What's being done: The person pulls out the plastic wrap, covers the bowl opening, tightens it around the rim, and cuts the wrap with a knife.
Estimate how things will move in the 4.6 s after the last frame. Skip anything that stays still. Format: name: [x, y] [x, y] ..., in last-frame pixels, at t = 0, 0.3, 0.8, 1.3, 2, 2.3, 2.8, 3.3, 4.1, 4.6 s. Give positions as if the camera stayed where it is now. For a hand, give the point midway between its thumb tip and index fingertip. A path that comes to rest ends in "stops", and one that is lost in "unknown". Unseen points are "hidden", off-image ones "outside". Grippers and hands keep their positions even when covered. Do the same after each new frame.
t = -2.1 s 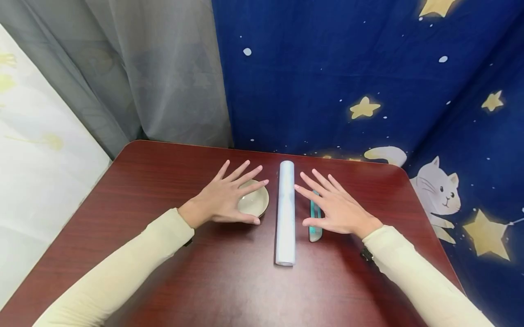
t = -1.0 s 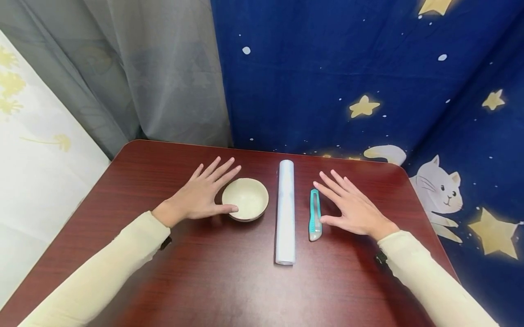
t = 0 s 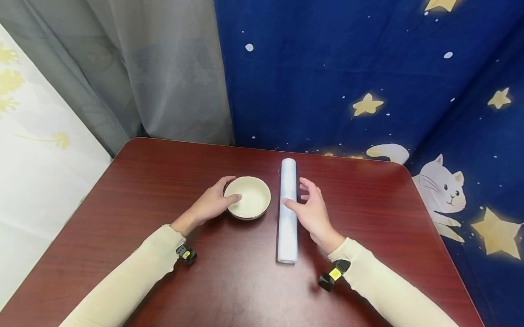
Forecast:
cream ceramic bowl: [247, 198] [247, 198] [248, 197] [247, 197] [248, 198] [252, 202] [259, 206] [259, 205] [269, 214] [273, 218]
roll of plastic wrap: [287, 211] [288, 211] [291, 210] [294, 210] [300, 203] [303, 201] [304, 201] [306, 200] [309, 196] [303, 194]
teal utility knife: [320, 210] [320, 210] [320, 210] [310, 189] [315, 182] hidden hidden hidden [346, 213] [347, 208]
left hand: [232, 186] [233, 187] [234, 188] [234, 189] [232, 190] [235, 193] [242, 197] [242, 196] [252, 202] [257, 205]
right hand: [288, 190] [282, 199] [287, 202] [290, 200] [297, 193] [301, 190] [300, 188] [301, 185] [301, 183] [296, 182]

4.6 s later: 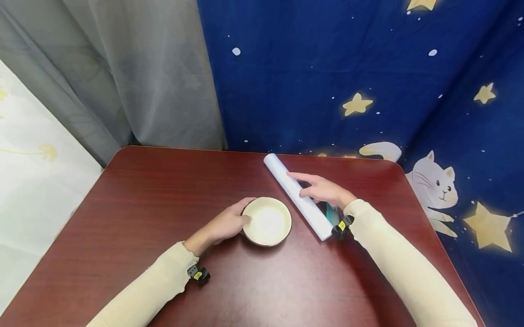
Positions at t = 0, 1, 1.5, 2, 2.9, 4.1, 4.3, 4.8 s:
cream ceramic bowl: [266, 222] [271, 225] [271, 225] [272, 226] [276, 227] [282, 225] stops
roll of plastic wrap: [297, 196] [289, 190] [287, 188] [281, 185] stops
teal utility knife: [332, 212] hidden hidden hidden [324, 176] [325, 169] stops
left hand: [251, 209] [256, 211] [256, 211] [256, 211] [259, 213] [264, 211] [265, 212] [265, 208]
right hand: [289, 184] [272, 183] [274, 182] [269, 181] [273, 183] stops

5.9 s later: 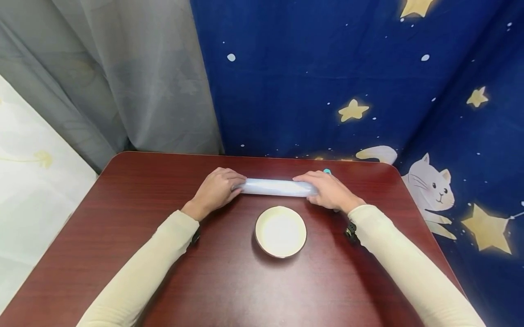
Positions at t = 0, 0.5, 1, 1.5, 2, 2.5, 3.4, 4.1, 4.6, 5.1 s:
left hand: [239, 185] [239, 182] [239, 176] [239, 174] [238, 173] [237, 171] [235, 168] [233, 162] [234, 155] [233, 147]
right hand: [296, 188] [299, 188] [299, 189] [296, 190] [296, 181] [298, 183] [314, 184] [317, 177] [321, 169] [321, 163]

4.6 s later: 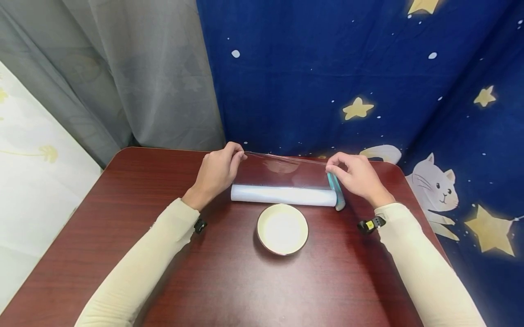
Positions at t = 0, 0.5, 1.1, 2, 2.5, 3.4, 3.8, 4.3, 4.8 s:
roll of plastic wrap: [283, 195] [283, 196] [282, 198] [282, 202] stops
left hand: [237, 152] [236, 144] [235, 139] [232, 145] [231, 148] [226, 177] [225, 194] [224, 188] [226, 159]
right hand: [324, 167] [324, 161] [327, 156] [331, 163] [333, 166] [335, 192] [337, 207] [339, 199] [337, 173]

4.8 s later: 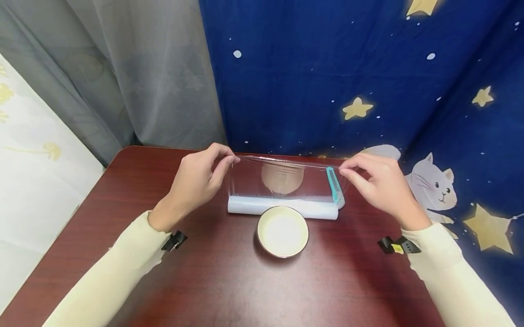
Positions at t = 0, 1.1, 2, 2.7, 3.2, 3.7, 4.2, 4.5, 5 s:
left hand: [228, 158] [223, 214] [223, 263] [229, 271] [229, 266] [229, 260] [267, 230] stops
right hand: [337, 172] [343, 219] [334, 267] [326, 271] [318, 264] [324, 254] [285, 238] [282, 239] [292, 231]

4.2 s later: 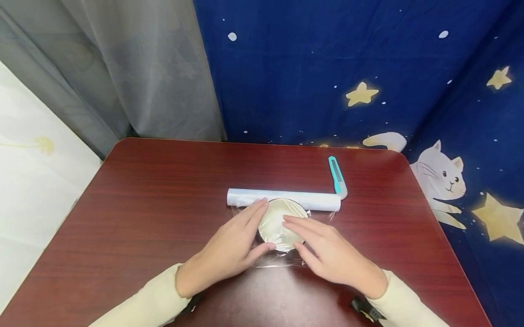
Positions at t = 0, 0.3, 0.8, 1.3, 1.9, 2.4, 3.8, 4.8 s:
left hand: [267, 225] [271, 228] [270, 227] [267, 226] [267, 227] [260, 234] [255, 231] [254, 238]
right hand: [286, 233] [282, 234] [293, 225] [295, 225] [291, 229] [301, 228] [302, 231] [302, 241]

